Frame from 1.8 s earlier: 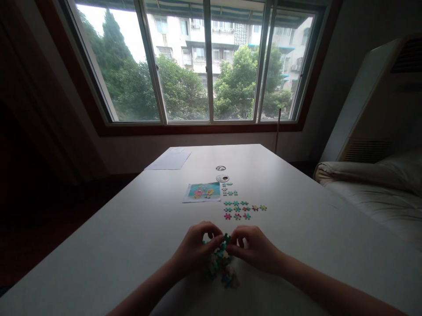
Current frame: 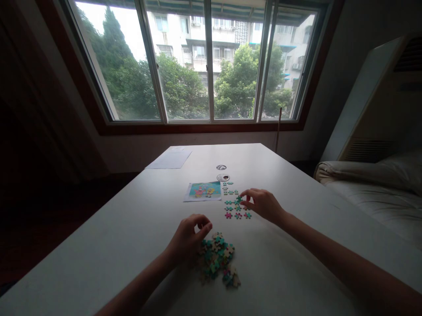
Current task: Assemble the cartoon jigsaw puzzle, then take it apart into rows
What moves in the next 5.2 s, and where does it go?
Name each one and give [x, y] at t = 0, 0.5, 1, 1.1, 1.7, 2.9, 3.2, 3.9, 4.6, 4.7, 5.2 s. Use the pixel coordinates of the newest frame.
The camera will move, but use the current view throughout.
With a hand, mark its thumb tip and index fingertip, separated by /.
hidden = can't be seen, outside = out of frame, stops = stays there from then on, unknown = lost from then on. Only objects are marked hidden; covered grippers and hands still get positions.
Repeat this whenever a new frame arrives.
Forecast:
green jigsaw piece: [239, 199] [237, 181] [234, 182] [234, 182] [238, 184] stops
teal jigsaw piece: hidden hidden hidden hidden hidden [224, 240] [225, 239] [247, 202] [257, 205] stops
left hand: [210, 225]/[210, 231] [207, 222]/[207, 228] [206, 222]/[206, 227] [206, 222]/[205, 228] [215, 241]/[219, 238] [218, 244]/[222, 241] [219, 244]/[221, 241] [215, 235]/[217, 240] [212, 235]/[221, 239] [213, 235]/[220, 240] [216, 238]/[222, 238]
right hand: [242, 203]/[241, 198] [239, 183]/[240, 181] [236, 183]/[236, 181] [235, 183]/[236, 181] [237, 239]/[232, 239] [232, 242]/[231, 243] [231, 241]/[230, 240] [256, 205]/[253, 203] [259, 204]/[259, 205] stops

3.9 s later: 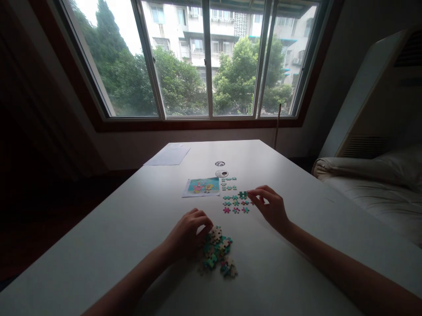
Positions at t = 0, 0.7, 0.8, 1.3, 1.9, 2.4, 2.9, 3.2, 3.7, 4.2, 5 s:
teal jigsaw piece: [243, 195] [253, 198] stops
pink jigsaw piece: hidden hidden hidden [217, 230] [219, 220] [224, 225] [247, 193] [248, 191] [257, 210] stops
right hand: [251, 197]/[248, 196] [255, 197]/[255, 198] [255, 197]/[255, 198] [258, 197]/[256, 197] [242, 207]/[240, 208] [229, 226]/[229, 227] [254, 195]/[253, 195] [255, 194]/[254, 195] [262, 210]/[262, 211] [261, 209]/[262, 210] [229, 256]/[222, 250]

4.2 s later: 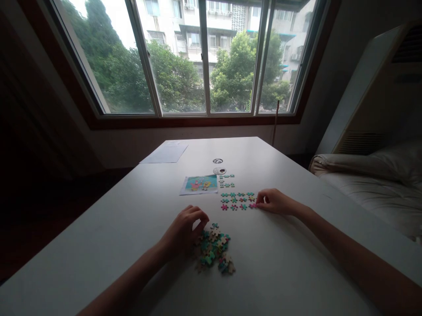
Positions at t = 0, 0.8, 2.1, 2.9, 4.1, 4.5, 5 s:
olive green jigsaw piece: hidden [220, 244] [219, 235] [220, 225] [234, 201] [233, 200] [227, 179]
left hand: [207, 220]/[208, 225] [206, 221]/[208, 225] [213, 232]/[214, 237] [216, 227]/[215, 232] [203, 218]/[203, 222] [194, 219]/[194, 223] [188, 219]/[188, 221]
right hand: [258, 206]/[259, 207] [225, 255]/[218, 249] [224, 239]/[223, 236] [227, 223]/[226, 223] [242, 203]/[241, 204] [239, 202]/[239, 203] [230, 179]/[231, 179]

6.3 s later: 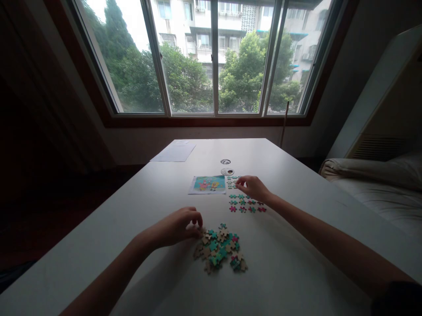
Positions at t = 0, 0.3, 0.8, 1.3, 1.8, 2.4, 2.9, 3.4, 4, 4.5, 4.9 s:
light green jigsaw piece: [200, 232] [200, 231] [231, 232] [238, 228] [256, 207] [254, 208] [251, 193] [245, 182] stops
left hand: [201, 232]/[201, 230] [199, 239]/[200, 234] [232, 232]/[231, 233] [235, 232]/[235, 235] [211, 226]/[212, 228] [208, 237]/[209, 238] [203, 233]/[207, 234] [204, 232]/[207, 232] [203, 223]/[203, 231] [208, 230]/[212, 228] [206, 229]/[209, 230]
right hand: [237, 185]/[237, 186] [250, 210]/[250, 213] [242, 238]/[238, 225] [242, 235]/[241, 227] [262, 211]/[260, 205] [261, 213]/[259, 207] [255, 196]/[254, 193] [246, 182]/[247, 181] [248, 181]/[246, 179] [254, 213]/[249, 213] [256, 225]/[251, 227]

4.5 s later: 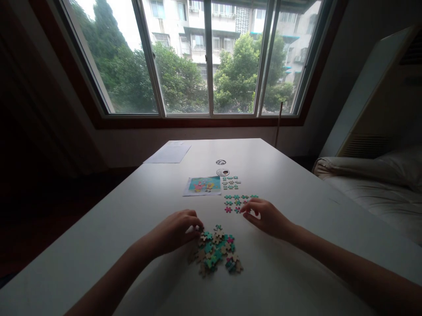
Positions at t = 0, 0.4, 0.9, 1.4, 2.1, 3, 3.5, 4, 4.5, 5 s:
dark multicolored jigsaw piece: [200, 231] [201, 232] [207, 224] [234, 232] [250, 211] [248, 193] [246, 182] stops
green jigsaw piece: hidden hidden hidden hidden hidden hidden [203, 234] [203, 228] [219, 227] [232, 238]
left hand: [200, 233]/[205, 232] [198, 232]/[201, 233] [209, 226]/[206, 227] [238, 237]/[230, 236] [209, 227]/[210, 231] [207, 241]/[206, 237] [205, 237]/[204, 235] [202, 228]/[201, 233] [216, 226]/[214, 235] [232, 242]/[226, 251]
right hand: [247, 215]/[242, 214] [248, 227]/[244, 229] [246, 231]/[241, 233] [236, 244]/[236, 231] [254, 218]/[252, 208] [251, 196]/[249, 191] [247, 183]/[247, 180] [246, 182]/[245, 179] [242, 227]/[240, 226] [240, 241]/[239, 243]

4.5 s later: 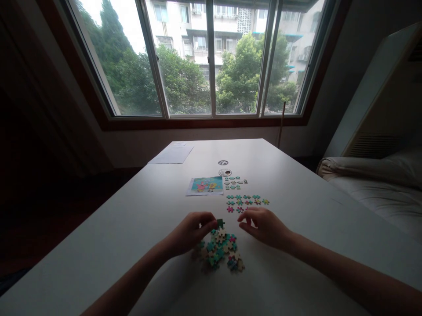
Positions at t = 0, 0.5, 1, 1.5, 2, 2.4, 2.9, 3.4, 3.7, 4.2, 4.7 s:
green jigsaw piece: [220, 224] [233, 235] [233, 239] [233, 224] [247, 206] [258, 196] [251, 189] [244, 186] stops
left hand: [217, 223]/[215, 232] [232, 238]/[226, 247] [229, 243]/[228, 246] [230, 228]/[227, 233] [221, 226]/[220, 229] [210, 222]/[212, 226] [211, 228]/[216, 225] [209, 230]/[216, 224] [209, 230]/[216, 225] [208, 227]/[216, 224] [209, 228]/[214, 229]
right hand: [242, 224]/[240, 224] [239, 238]/[239, 239] [241, 240]/[239, 242] [239, 232]/[240, 230] [252, 209]/[250, 212] [261, 201]/[260, 202] [255, 192]/[255, 194] [246, 186]/[247, 185] [245, 187]/[244, 186] [246, 186]/[243, 186] [252, 199]/[248, 199]

